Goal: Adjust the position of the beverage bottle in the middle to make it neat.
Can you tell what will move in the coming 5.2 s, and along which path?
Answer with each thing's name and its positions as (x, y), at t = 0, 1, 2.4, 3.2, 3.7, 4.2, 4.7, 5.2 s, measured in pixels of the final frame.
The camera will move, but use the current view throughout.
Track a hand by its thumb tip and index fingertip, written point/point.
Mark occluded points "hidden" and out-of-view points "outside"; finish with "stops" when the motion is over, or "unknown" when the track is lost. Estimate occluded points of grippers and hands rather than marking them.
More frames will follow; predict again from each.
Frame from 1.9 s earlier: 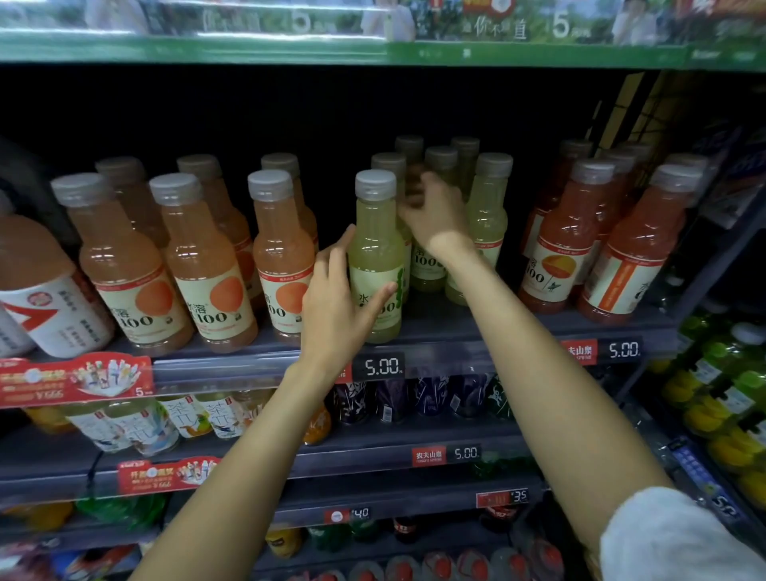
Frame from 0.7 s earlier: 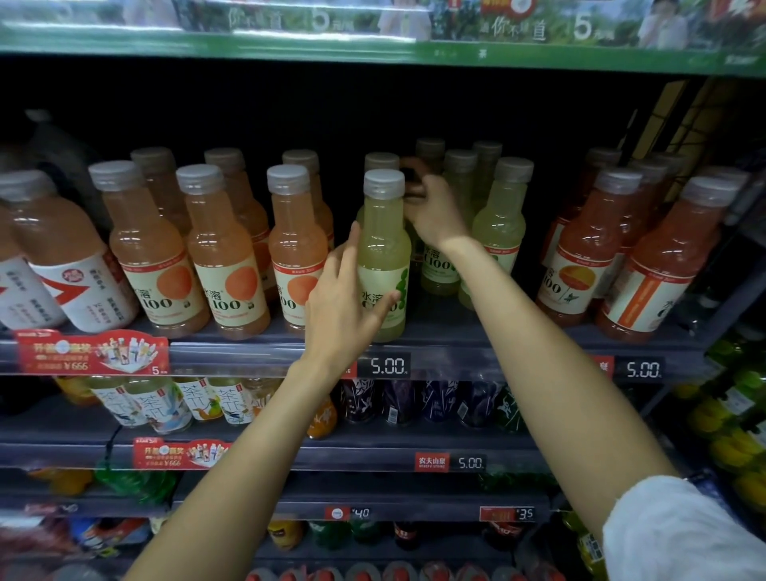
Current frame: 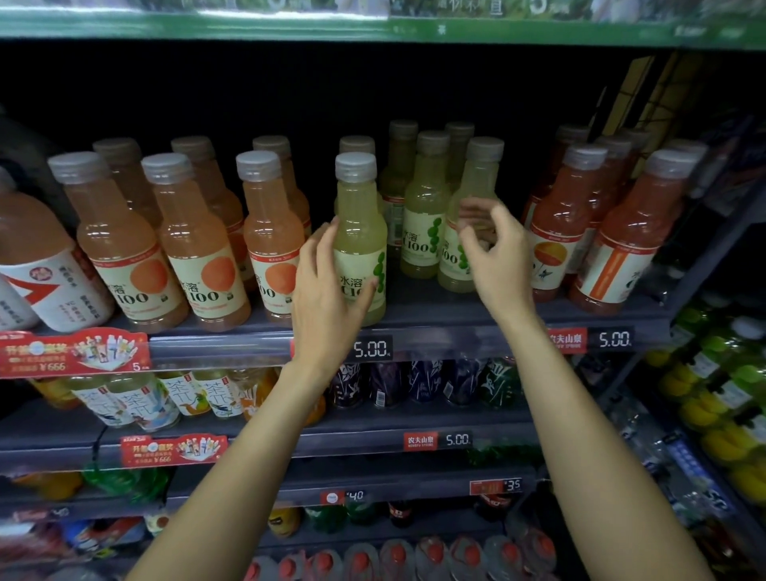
green juice bottle with white cap: (469, 216) (486, 218) (510, 215) stops
green juice bottle with white cap: (397, 186) (397, 186) (399, 189) (412, 215) (414, 212) (420, 210) (415, 211) (414, 212)
right hand: (461, 223)/(462, 203) (489, 234)/(520, 176) (417, 197)/(404, 176) (410, 221)/(403, 181) (398, 189)/(442, 161) (403, 178)/(436, 182) (400, 178)/(432, 181) (398, 177)/(427, 178)

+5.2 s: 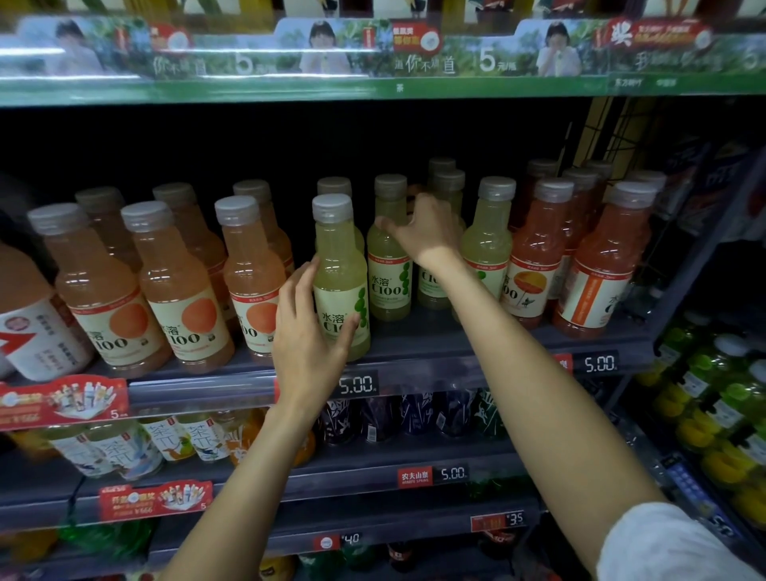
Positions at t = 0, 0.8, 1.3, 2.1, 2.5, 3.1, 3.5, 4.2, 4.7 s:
green juice bottle with white cap: (486, 246) (486, 246) (481, 253) (414, 274) (407, 276) (410, 274) (416, 273) (412, 262) (412, 262)
green juice bottle with white cap: (445, 206) (445, 206) (445, 206) (445, 206) (445, 206) (445, 206) (464, 245) (507, 271) (503, 314)
green juice bottle with white cap: (389, 250) (400, 251) (402, 188) stops
left hand: (357, 310)/(314, 259) (357, 309)/(314, 259) (355, 309)/(312, 259) (364, 317)/(312, 256) (362, 316)/(310, 256) (400, 293)/(372, 240) (431, 287)/(407, 223) (463, 274)/(421, 221) (474, 319)/(438, 279)
right hand: (377, 214)/(405, 213) (388, 218)/(415, 201) (460, 227)/(528, 193) (422, 245)/(423, 217) (399, 238)/(412, 216) (479, 234)/(480, 212) (438, 220)/(469, 198) (464, 265)/(492, 221) (477, 220)/(457, 190)

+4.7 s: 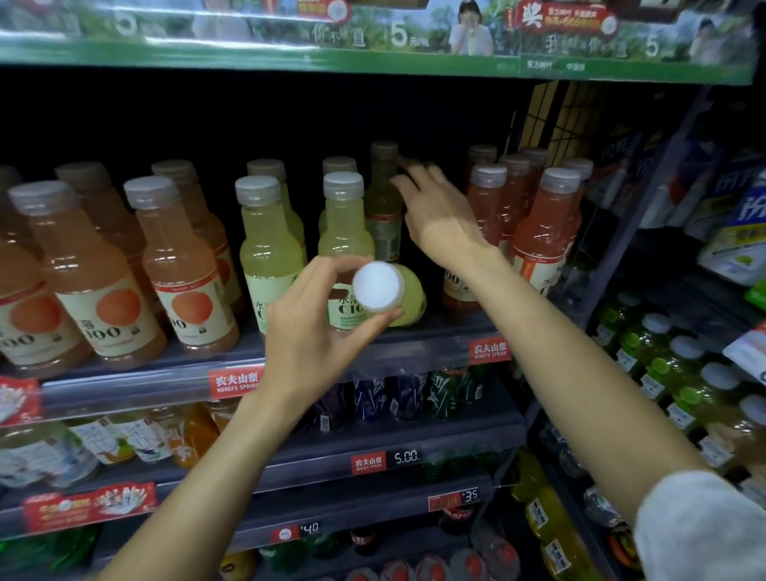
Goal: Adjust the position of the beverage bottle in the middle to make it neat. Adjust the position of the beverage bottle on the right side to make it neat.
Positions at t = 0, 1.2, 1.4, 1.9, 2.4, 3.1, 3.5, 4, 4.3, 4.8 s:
green juice bottle with white cap: (393, 294) (390, 294) (395, 298) (401, 291) (422, 258) (414, 251) stops
green juice bottle with white cap: (383, 206) (411, 225) (404, 223) (402, 216) (405, 174) stops
red juice bottle with white cap: (545, 237) (545, 237) (545, 237) (545, 237) (545, 237) (545, 237) (545, 237) (518, 240) (502, 239) (499, 240)
red juice bottle with white cap: (579, 171) (579, 171) (579, 171) (579, 171) (579, 171) (579, 171) (579, 171) (579, 171) (579, 171) (590, 219)
left hand: (399, 303)/(366, 264) (392, 300)/(358, 261) (400, 307)/(371, 265) (409, 293)/(379, 249) (437, 200)/(414, 167) (409, 228)/(400, 190) (515, 266)/(518, 218) (524, 264)/(512, 212) (516, 261)/(504, 222) (502, 265)/(514, 220)
right hand: (416, 205)/(396, 174) (410, 185)/(418, 190) (391, 185)/(419, 186) (413, 197)/(420, 159) (396, 278)/(439, 232) (429, 277)/(452, 236) (544, 280)/(575, 241) (518, 283)/(543, 236) (512, 272)/(528, 227) (542, 249)/(544, 199)

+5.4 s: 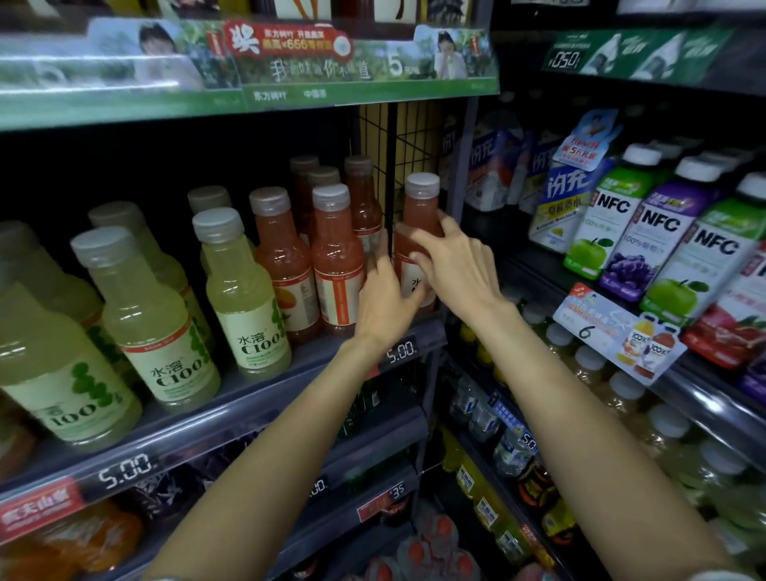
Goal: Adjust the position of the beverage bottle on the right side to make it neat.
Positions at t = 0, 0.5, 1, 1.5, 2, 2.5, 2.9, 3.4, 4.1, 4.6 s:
red juice bottle with white cap: (340, 261) (340, 261) (340, 261) (338, 248) (328, 249) (327, 245) stops
red juice bottle with white cap: (364, 210) (364, 210) (364, 210) (364, 210) (355, 207) (353, 229) (371, 236) (373, 232) (374, 219) (374, 239)
left hand: (425, 280)/(383, 232) (432, 281)/(393, 225) (341, 277)/(326, 232) (340, 271)/(325, 221) (310, 270)/(308, 226) (314, 269)/(313, 219) (368, 251)/(347, 199) (374, 210)/(363, 187) (377, 258)/(356, 198) (411, 298)/(380, 269)
right hand: (414, 251)/(401, 219) (442, 264)/(459, 217) (359, 285)/(377, 237) (347, 270)/(353, 218) (358, 226)/(355, 177) (376, 197)/(371, 205) (395, 211)/(398, 193) (403, 203)/(396, 178) (430, 267)/(435, 229) (416, 274)/(436, 230)

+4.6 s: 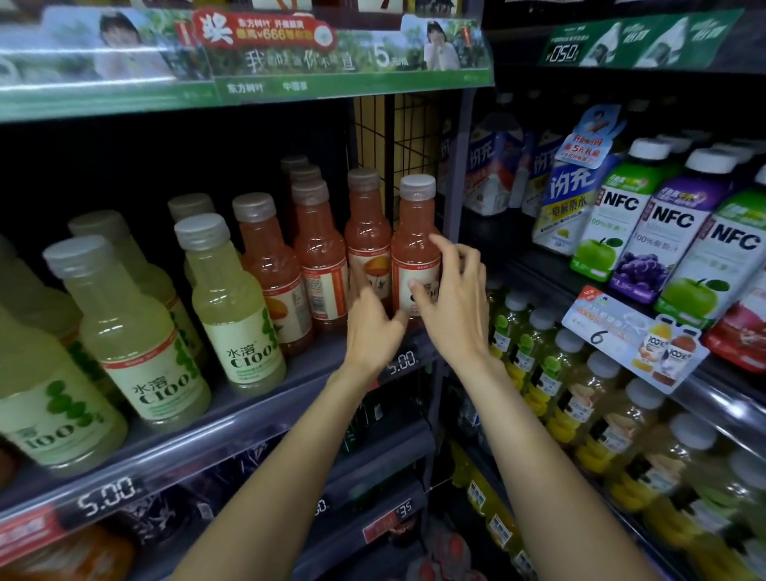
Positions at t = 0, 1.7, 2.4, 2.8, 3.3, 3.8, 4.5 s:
red juice bottle with white cap: (321, 258) (321, 258) (334, 268) (334, 274) (353, 272) stops
red juice bottle with white cap: (369, 243) (363, 215) stops
left hand: (411, 305)/(379, 276) (367, 312)/(355, 270) (242, 322)/(211, 282) (347, 327)/(297, 264) (368, 314)/(317, 262) (330, 318)/(320, 279) (244, 306)/(180, 246)
right hand: (414, 280)/(435, 233) (401, 279)/(402, 252) (323, 295)/(352, 239) (341, 307)/(369, 251) (377, 315)/(383, 263) (362, 276)/(370, 252) (261, 256)/(254, 193)

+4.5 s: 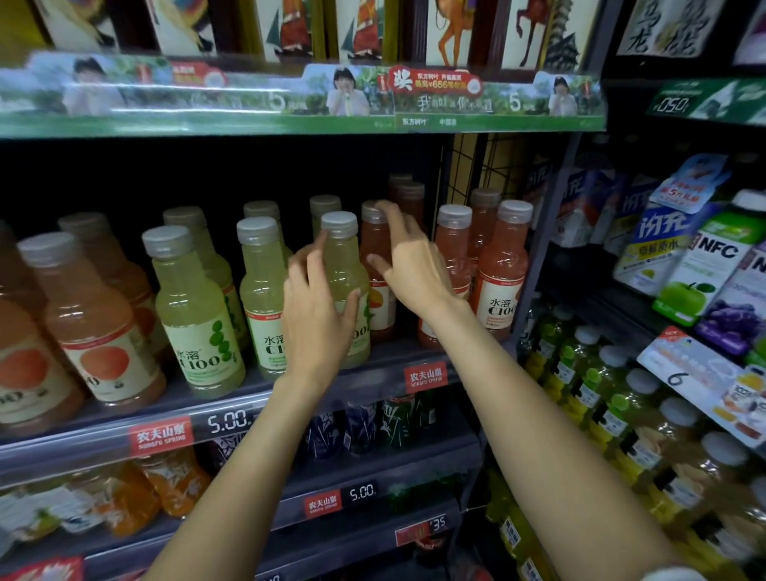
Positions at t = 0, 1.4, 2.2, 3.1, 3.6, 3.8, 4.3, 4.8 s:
red juice bottle with white cap: (378, 270) (404, 269) (397, 234) (396, 204) stops
red juice bottle with white cap: (450, 270) (446, 277) (448, 278) (407, 284) stops
red juice bottle with white cap: (410, 201) (410, 201) (410, 201) (417, 220) (439, 262) (447, 269) (453, 277) (462, 277)
left hand: (356, 289)/(322, 234) (411, 284)/(395, 216) (411, 252)/(395, 201) (399, 258)/(371, 211) (404, 258)/(382, 212) (410, 255)/(401, 205) (404, 257)/(399, 207) (421, 275)/(393, 205)
right hand: (373, 251)/(378, 200) (432, 274)/(471, 227) (428, 287)/(465, 244) (426, 227)/(421, 222) (435, 244)/(440, 207) (441, 225)/(452, 193) (435, 235)/(451, 197) (448, 241)/(462, 199)

